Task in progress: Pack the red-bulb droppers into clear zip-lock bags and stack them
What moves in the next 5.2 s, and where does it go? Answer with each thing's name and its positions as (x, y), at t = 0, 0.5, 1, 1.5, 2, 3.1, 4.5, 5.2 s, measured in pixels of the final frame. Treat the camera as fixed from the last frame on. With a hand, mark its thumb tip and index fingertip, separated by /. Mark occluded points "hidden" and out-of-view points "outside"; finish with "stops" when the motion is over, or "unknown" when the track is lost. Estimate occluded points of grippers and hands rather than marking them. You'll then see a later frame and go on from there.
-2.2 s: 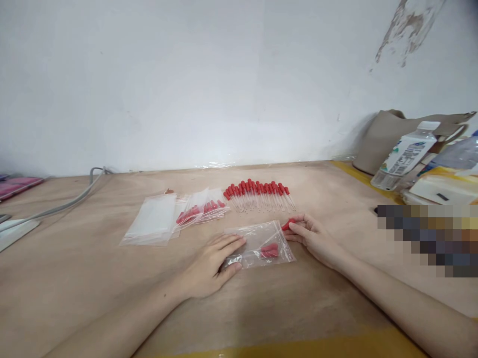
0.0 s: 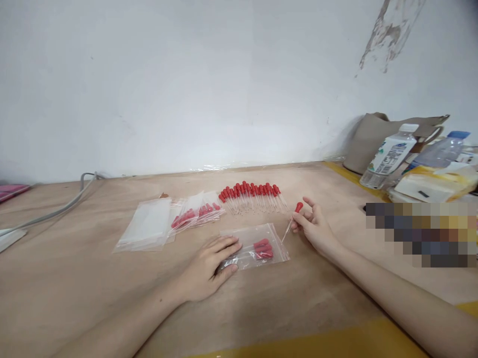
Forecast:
red-bulb dropper: (292, 221) (272, 231) (252, 238) stops
red-bulb dropper: hidden hidden hidden (279, 197) (281, 197) (295, 194) (281, 228) (258, 237)
right hand: (292, 211)/(299, 201) (283, 224)/(286, 223) (269, 235)/(269, 237) (279, 197)/(285, 193) (279, 195)/(281, 195) (294, 191)/(299, 191) (292, 223)/(295, 221) (272, 232)/(271, 235)

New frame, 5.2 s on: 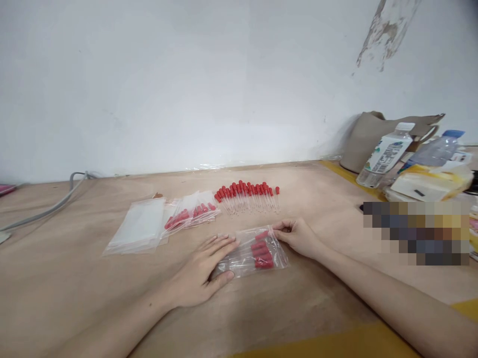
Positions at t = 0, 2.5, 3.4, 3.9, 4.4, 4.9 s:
clear zip-lock bag: (249, 253) (193, 204) stops
clear zip-lock bag: hidden (232, 252) (241, 290) (240, 284) (238, 276) (241, 268)
red-bulb dropper: (278, 198) (279, 196) (285, 200) (290, 202) (291, 218) (281, 231)
right hand: (268, 233)/(268, 236) (275, 191)/(281, 197) unknown

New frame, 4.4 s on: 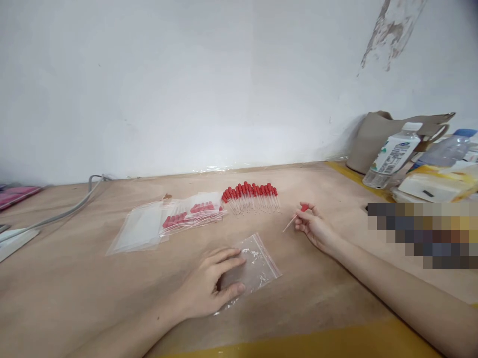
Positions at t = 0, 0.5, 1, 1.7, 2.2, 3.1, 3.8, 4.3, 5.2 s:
clear zip-lock bag: (244, 271) (247, 264) (249, 264) (248, 264) (248, 260) (248, 256) (250, 254) stops
red-bulb dropper: (295, 218) (285, 229) (285, 231) (289, 229) (274, 234) (256, 257) (253, 262) stops
red-bulb dropper: hidden hidden hidden hidden hidden hidden hidden (276, 197) (296, 222)
left hand: (242, 285)/(249, 258) (246, 285)/(253, 254) (246, 283)/(252, 253) (246, 282)/(252, 253) (245, 278)/(251, 246) (238, 278)/(245, 253) (234, 269)/(246, 261) (231, 271)/(245, 259) (233, 272)/(244, 250)
right hand: (296, 211)/(302, 204) (288, 220)/(293, 210) (289, 221)/(292, 211) (291, 220)/(295, 210) (286, 230)/(284, 228) (273, 256)/(266, 260) (277, 243)/(275, 246) (267, 192)/(274, 194) (294, 215)/(303, 202)

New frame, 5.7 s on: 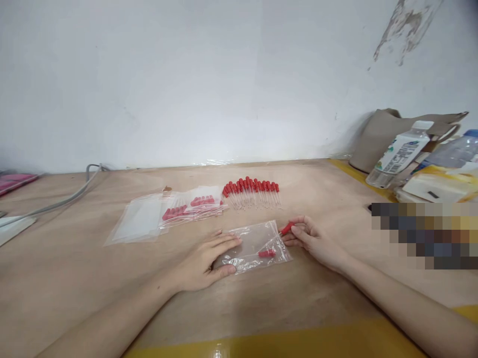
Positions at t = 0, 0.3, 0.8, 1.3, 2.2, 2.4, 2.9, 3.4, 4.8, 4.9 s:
red-bulb dropper: (278, 235) (273, 240) (256, 249) stops
red-bulb dropper: hidden hidden hidden (279, 195) (284, 192) (293, 188) (294, 217) (292, 220) (253, 245) (254, 245)
right hand: (291, 225)/(291, 224) (287, 238)/(285, 237) (272, 244)/(270, 247) (282, 195)/(284, 197) (279, 183)/(285, 189) (290, 179)/(295, 187) (295, 209)/(302, 199) (292, 215)/(301, 206) (278, 224)/(276, 227) (284, 206)/(286, 207)

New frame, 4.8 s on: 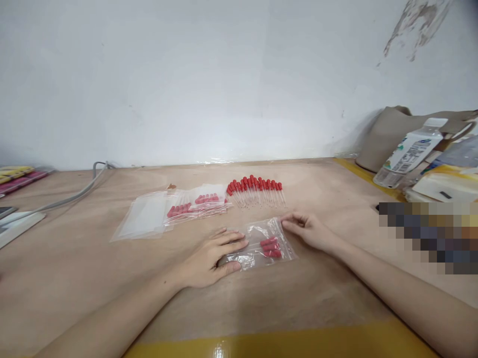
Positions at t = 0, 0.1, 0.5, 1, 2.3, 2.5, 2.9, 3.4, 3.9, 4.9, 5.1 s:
red-bulb dropper: (282, 193) (282, 193) (285, 193) (299, 193) (271, 237) (266, 236) (259, 239) stops
red-bulb dropper: hidden hidden hidden hidden (280, 193) (280, 193) (280, 193) (288, 193) (286, 201) (281, 228) (270, 233)
right hand: (284, 223)/(282, 226) (289, 205)/(291, 206) (284, 187)/(287, 187) (297, 186)/(301, 180) (287, 235)/(284, 231) (277, 231)/(279, 233) (288, 198)/(291, 202) (282, 187)/(288, 185) unknown

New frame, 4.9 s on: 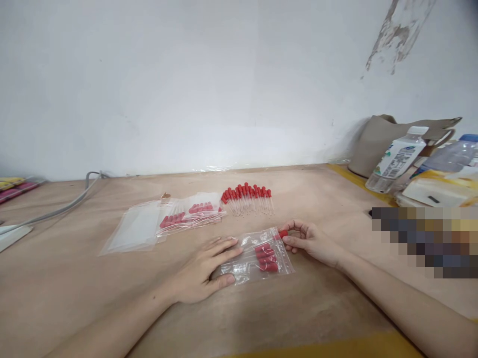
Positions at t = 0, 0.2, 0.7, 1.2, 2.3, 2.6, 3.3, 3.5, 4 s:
clear zip-lock bag: (252, 256) (253, 256) (254, 256) (255, 255) (291, 197) stops
clear zip-lock bag: hidden hidden hidden (134, 228) (138, 224) (141, 221) (246, 268) (246, 263) (252, 256)
red-bulb dropper: (273, 238) (262, 243) (253, 244) (255, 245) hidden hidden hidden hidden hidden
red-bulb dropper: hidden hidden hidden hidden (271, 199) (271, 199) (271, 200) (271, 200) (301, 220)
right hand: (283, 239)/(284, 235) (275, 242)/(273, 241) (268, 239)/(268, 244) (269, 240)/(272, 245) (302, 212)/(304, 213) (301, 214)/(301, 215) (273, 199)/(275, 193) (271, 200)/(274, 191) (296, 220)/(306, 202)

